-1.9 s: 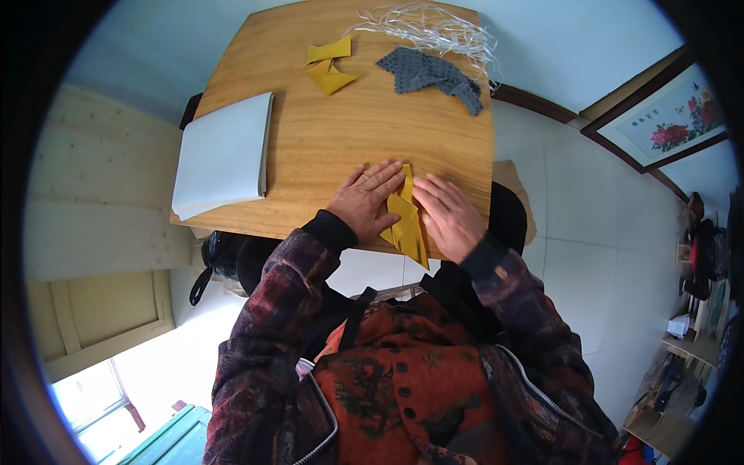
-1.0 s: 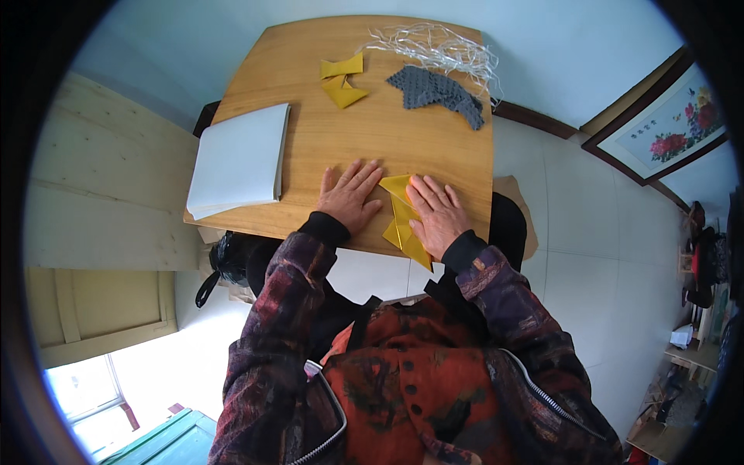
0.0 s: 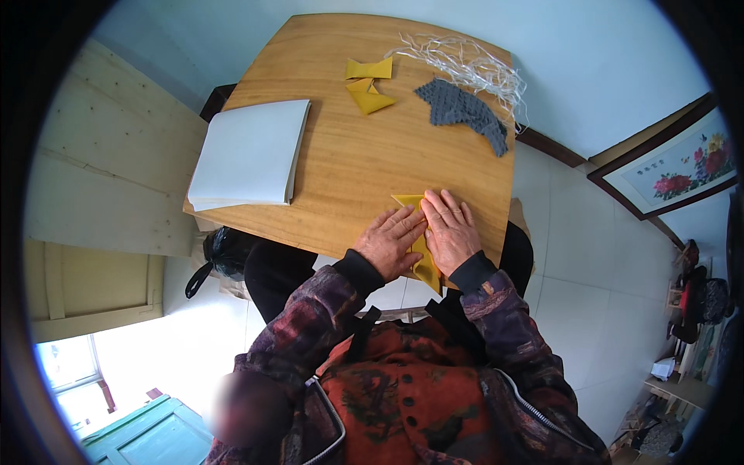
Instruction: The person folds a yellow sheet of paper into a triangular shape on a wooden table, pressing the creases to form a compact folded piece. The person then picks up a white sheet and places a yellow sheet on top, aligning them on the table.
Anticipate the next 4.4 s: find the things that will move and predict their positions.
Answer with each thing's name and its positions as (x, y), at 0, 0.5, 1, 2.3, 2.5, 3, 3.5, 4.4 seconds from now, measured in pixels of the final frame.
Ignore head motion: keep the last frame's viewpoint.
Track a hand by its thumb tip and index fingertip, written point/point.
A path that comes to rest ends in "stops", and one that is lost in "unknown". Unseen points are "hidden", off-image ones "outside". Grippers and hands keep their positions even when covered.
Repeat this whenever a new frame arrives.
folded yellow foil paper: (420, 242) (426, 238) (427, 240) (443, 271) (446, 271) (436, 282) (434, 285) (436, 275)
left hand: (416, 258)/(425, 223) (416, 258)/(425, 224) (417, 253)/(408, 222) (446, 269)/(435, 259) (447, 270)/(440, 256) (446, 236)/(438, 224) (442, 231)/(428, 232) (437, 231)/(430, 224)
right hand: (428, 233)/(426, 203) (433, 211)/(435, 188) (440, 207)/(446, 207) (469, 221)/(461, 222) (472, 220)/(464, 221) (466, 228)/(459, 235) (464, 231)/(459, 238) (452, 226)/(451, 236)

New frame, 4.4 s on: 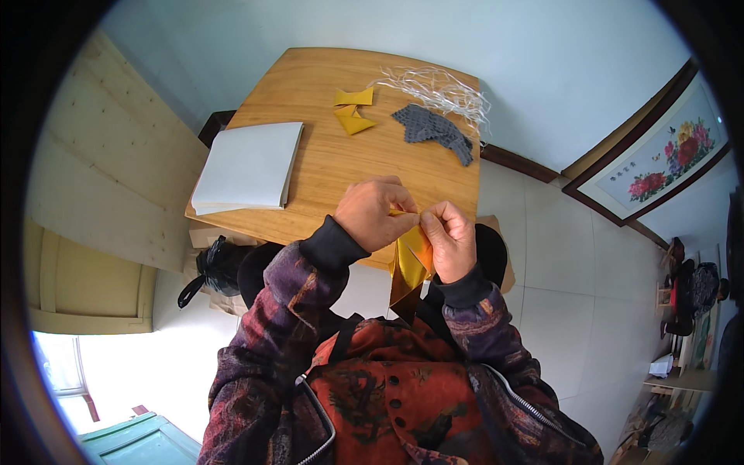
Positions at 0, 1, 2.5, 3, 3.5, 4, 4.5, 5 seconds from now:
folded yellow foil paper: (410, 258) (425, 256) (394, 222) (390, 223) (394, 230) stops
left hand: (409, 219)/(403, 214) (368, 178)/(367, 189) (381, 224)/(386, 214) (376, 229)/(382, 221) (398, 246)/(395, 205) (393, 240)/(394, 205) (396, 239)/(393, 204) (392, 238)/(399, 208)
right hand: (421, 214)/(421, 224) (441, 207)/(439, 216) (422, 240)/(420, 235) (413, 245)/(410, 239) (408, 291)/(407, 245) (406, 299)/(392, 262) stops

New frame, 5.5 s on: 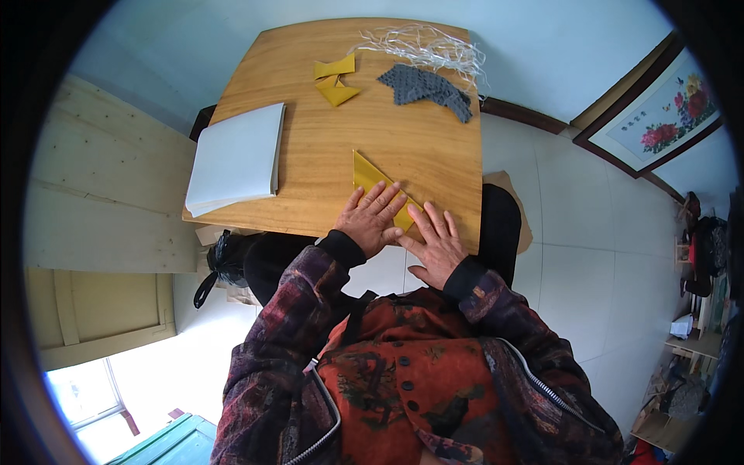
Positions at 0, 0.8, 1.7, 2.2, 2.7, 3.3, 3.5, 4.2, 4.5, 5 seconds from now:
folded yellow foil paper: (393, 201) (386, 195) (386, 210) (384, 231) (400, 232) (388, 211) (389, 209) stops
left hand: (402, 233)/(401, 196) (387, 208)/(373, 170) (387, 253)/(394, 207) (387, 244)/(390, 233) (396, 237)/(400, 236) (382, 194)/(388, 184) (379, 196)/(385, 184) (375, 200)/(384, 183) stops
right hand: (412, 271)/(396, 234) (406, 269)/(404, 214) (411, 248)/(402, 227) (416, 247)/(411, 239) (410, 215)/(400, 199) (385, 175)/(378, 164) (387, 174)/(380, 162) (411, 214)/(399, 195) (412, 220)/(400, 199) (413, 228)/(401, 204)

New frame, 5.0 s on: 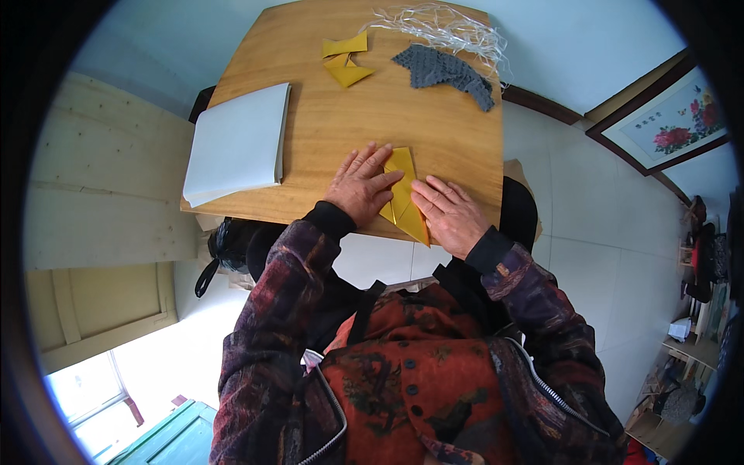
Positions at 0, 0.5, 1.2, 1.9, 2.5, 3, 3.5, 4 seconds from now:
folded yellow foil paper: (401, 194) (409, 215) (411, 211) stops
left hand: (384, 194)/(399, 173) (392, 218)/(407, 196) (396, 228)/(406, 197) (394, 233)/(407, 199) stops
right hand: (427, 220)/(416, 195) (440, 250)/(426, 226) (433, 243)/(425, 231) (435, 243)/(428, 235) (431, 230)/(436, 230) (418, 254)/(404, 242) (422, 253)/(412, 241) (426, 239)/(425, 233)

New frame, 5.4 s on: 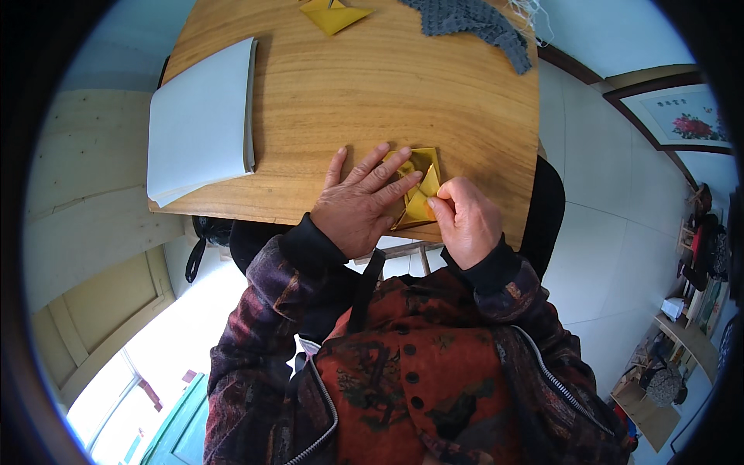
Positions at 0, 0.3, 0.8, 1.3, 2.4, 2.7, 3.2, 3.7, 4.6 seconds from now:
left hand: (390, 214)/(417, 174) (389, 213)/(415, 175) (387, 216)/(415, 174) (387, 215)/(416, 175) (395, 199)/(415, 176) (399, 198)/(426, 176) (401, 194)/(428, 174) (401, 202)/(429, 169) (397, 181)/(425, 167)
right hand: (431, 202)/(446, 202) (430, 199)/(444, 200) (431, 198)/(444, 198) (432, 196)/(443, 197) (431, 194)/(443, 196) (430, 195)/(443, 195) (430, 210)/(440, 197) (416, 251)/(406, 216) (430, 248)/(432, 222)

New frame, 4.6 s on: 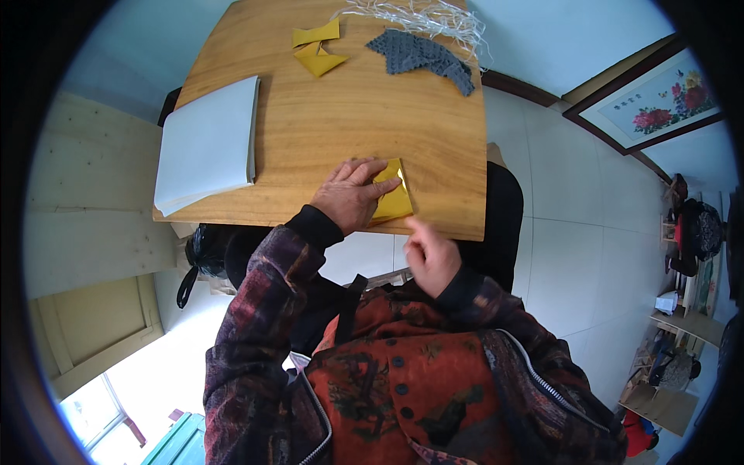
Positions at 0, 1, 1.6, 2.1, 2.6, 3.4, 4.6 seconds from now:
right hand: (405, 249)/(403, 224) (412, 210)/(417, 215) (401, 258)/(393, 214) (401, 258)/(377, 224) (389, 262)/(381, 215) (386, 269)/(380, 215) (398, 263)/(398, 245)

